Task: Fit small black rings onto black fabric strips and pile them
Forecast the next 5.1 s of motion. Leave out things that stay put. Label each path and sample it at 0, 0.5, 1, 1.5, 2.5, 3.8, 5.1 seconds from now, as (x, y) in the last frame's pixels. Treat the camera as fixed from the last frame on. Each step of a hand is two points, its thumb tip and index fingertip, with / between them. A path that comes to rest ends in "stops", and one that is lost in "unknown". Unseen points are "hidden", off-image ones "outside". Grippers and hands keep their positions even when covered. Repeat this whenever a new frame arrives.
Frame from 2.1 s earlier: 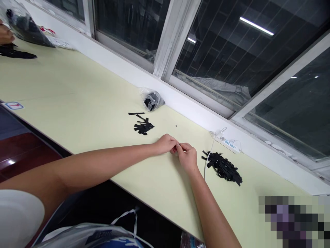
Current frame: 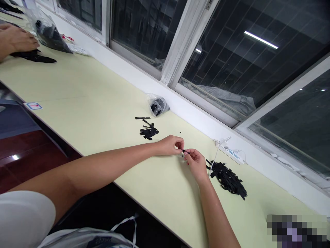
black fabric strip: (184, 151) (183, 150) (182, 148) (180, 147) (184, 156) (193, 152) hidden
left hand: (181, 151)/(183, 151) (181, 149)/(182, 146) (177, 147)/(181, 148) (176, 146)/(179, 147) (181, 153)/(184, 153) (185, 152)/(186, 150) (166, 129)/(168, 128)
right hand: (184, 152)/(184, 152) (184, 152)/(184, 152) (184, 156)/(182, 157) (184, 159)/(182, 159) (185, 152)/(188, 152) (198, 153)/(198, 153) (218, 160)/(219, 157)

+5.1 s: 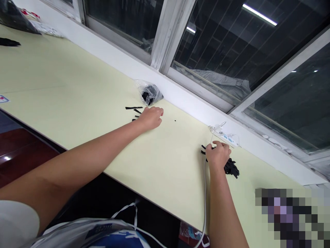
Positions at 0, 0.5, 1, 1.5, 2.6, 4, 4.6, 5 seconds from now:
small bunch of black fabric strips: (137, 118) (145, 125) (163, 126) (161, 131) (161, 131) (153, 123) stops
left hand: (158, 118)/(162, 117) (148, 123)/(150, 121) (169, 122)/(166, 124) (172, 123)/(170, 127) (168, 126)/(168, 127) (177, 142)/(178, 146) (175, 139)/(176, 146) (175, 138)/(176, 141)
right hand: (212, 145)/(214, 142) (205, 144)/(207, 142) (203, 143)/(205, 141) (199, 141)/(200, 140) (185, 136)/(184, 137) (178, 141)/(175, 139) (177, 139)/(175, 139) (184, 138)/(182, 140)

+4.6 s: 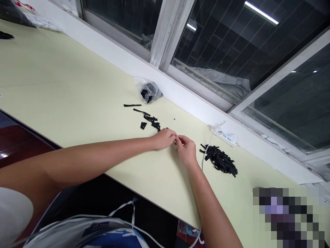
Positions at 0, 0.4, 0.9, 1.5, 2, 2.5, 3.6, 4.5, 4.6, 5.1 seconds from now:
black fabric strip: (176, 138) (178, 137) (182, 137) (181, 136) (180, 135) (176, 134) (175, 131) (175, 131) stops
left hand: (174, 137)/(175, 144) (173, 137)/(175, 139) (178, 133)/(178, 135) (179, 138)/(181, 137) (180, 139)/(180, 137) (179, 137)/(179, 135) (179, 136)/(179, 135) (179, 132)/(177, 132) stops
right hand: (176, 138)/(173, 138) (183, 137)/(181, 138) (185, 135)/(184, 137) (182, 135)/(182, 134) (182, 135)/(181, 134) (181, 136)/(179, 135) (182, 136)/(181, 135) (180, 136)/(180, 135) stops

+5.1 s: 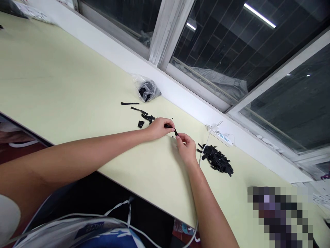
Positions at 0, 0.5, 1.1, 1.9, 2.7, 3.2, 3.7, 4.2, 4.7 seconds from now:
black fabric strip: (172, 128) (172, 128) (172, 128) (173, 129) (171, 121) (171, 123) stops
left hand: (175, 130)/(175, 130) (174, 130)/(173, 130) (174, 129)/(174, 130) (176, 131)/(175, 130) (172, 122)/(171, 121) (173, 123)/(171, 122) (174, 124)/(172, 124) stops
right hand: (177, 137)/(175, 136) (176, 143)/(171, 143) (175, 143)/(171, 143) (174, 143)/(170, 141) (181, 140)/(178, 137) (176, 142)/(173, 142) (178, 143)/(177, 145) (178, 142)/(175, 143) (181, 139)/(179, 141)

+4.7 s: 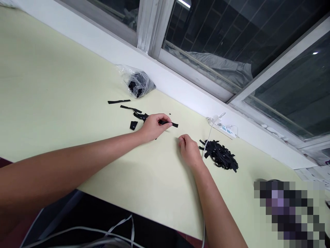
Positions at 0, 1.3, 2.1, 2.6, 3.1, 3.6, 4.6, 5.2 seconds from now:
black fabric strip: (170, 124) (170, 124) (176, 137) (174, 137) (174, 136) (174, 137) (209, 138) hidden
left hand: (172, 124)/(171, 124) (173, 125)/(172, 125) (177, 139)/(178, 139) (175, 139)/(177, 139) (174, 136)/(175, 137) (173, 138)/(173, 139) (171, 131)/(171, 130) (164, 131)/(165, 133)
right hand: (181, 139)/(179, 141) (182, 139)/(179, 140) (183, 135)/(182, 135) (179, 137)/(177, 136) (176, 138)/(175, 135) (175, 140)/(174, 136) (213, 140)/(213, 141) (227, 153)/(232, 150)

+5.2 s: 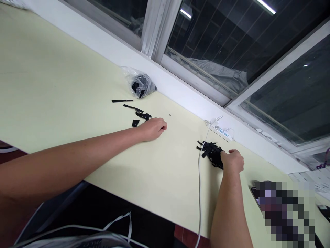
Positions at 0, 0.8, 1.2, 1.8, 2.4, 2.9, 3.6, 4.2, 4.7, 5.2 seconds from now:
left hand: (164, 130)/(165, 132) (172, 136)/(176, 135) (175, 134)/(177, 134) (173, 136)/(177, 138) (173, 138)/(176, 140) (169, 139)/(172, 141) (169, 139)/(168, 139) (169, 137)/(171, 140) (170, 138)/(172, 139) (174, 134)/(177, 136)
right hand: (224, 153)/(228, 151) (176, 138)/(175, 138) (177, 138)/(177, 138) (182, 133)/(177, 137) (175, 138)/(177, 137) (174, 139)/(173, 136) (171, 139)/(173, 137) (172, 140)/(173, 139) (175, 139)/(173, 137) (184, 135)/(182, 136)

